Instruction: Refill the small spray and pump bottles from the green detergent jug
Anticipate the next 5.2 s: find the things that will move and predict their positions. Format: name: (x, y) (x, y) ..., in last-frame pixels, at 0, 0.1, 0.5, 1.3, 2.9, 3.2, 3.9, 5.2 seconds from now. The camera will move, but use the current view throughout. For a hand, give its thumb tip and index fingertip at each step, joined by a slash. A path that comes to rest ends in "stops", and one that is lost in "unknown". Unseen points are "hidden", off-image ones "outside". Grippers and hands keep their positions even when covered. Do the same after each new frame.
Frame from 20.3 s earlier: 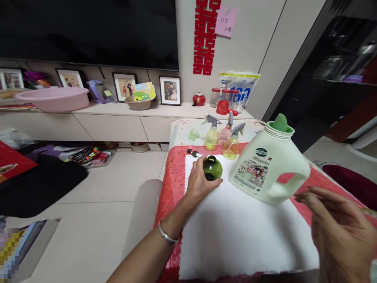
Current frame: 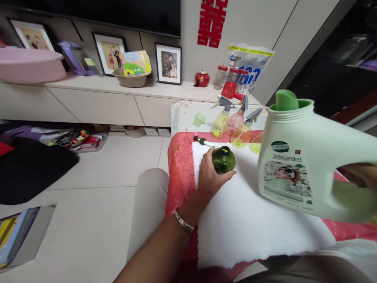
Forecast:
pale green detergent jug: hidden (313, 157) (332, 157) (341, 160) (359, 165) stops
dark pump head with white tube: (201, 141) (201, 141) (201, 141) (201, 141) hidden hidden (223, 183) (299, 170)
left hand: (234, 172)/(215, 147) (234, 171)/(214, 146) (228, 165)/(209, 145) (234, 176)/(212, 147) (202, 143)/(207, 145) (198, 143)/(203, 144) (230, 178)/(227, 181) (234, 174)/(223, 148)

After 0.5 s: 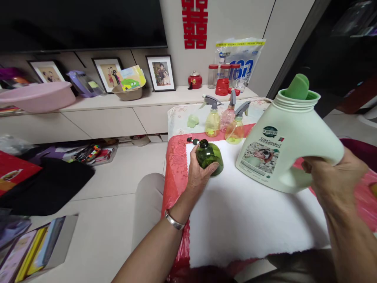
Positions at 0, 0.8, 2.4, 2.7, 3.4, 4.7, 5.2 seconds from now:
pale green detergent jug: (286, 143) (306, 145) (317, 148) stops
round dark green bottle: (209, 157) (212, 160) (213, 163) (213, 163) (213, 163) (215, 159) (229, 183)
dark pump head with white tube: (194, 141) (194, 141) hidden hidden (203, 182) (284, 160) (343, 166)
left hand: (217, 163)/(199, 145) (226, 173)/(203, 147) (196, 144)/(201, 145) (190, 144)/(196, 145) (205, 175)/(208, 179) (225, 171)/(212, 146) (239, 201)/(228, 166)
right hand: (305, 157)/(309, 155) (297, 160)/(301, 155) unknown

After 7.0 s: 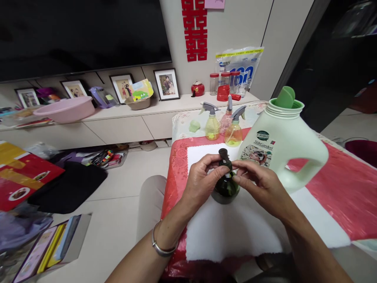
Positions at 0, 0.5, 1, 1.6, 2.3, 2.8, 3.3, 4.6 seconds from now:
dark pump head with white tube: (226, 162) (228, 167) (229, 172) (228, 172) (234, 171) (231, 173) (233, 171) (228, 171)
left hand: (230, 168)/(228, 159) (229, 173)/(230, 165) (228, 177)/(231, 166) (239, 193)/(228, 168) (242, 195)/(228, 168) (246, 202)/(229, 167) stops

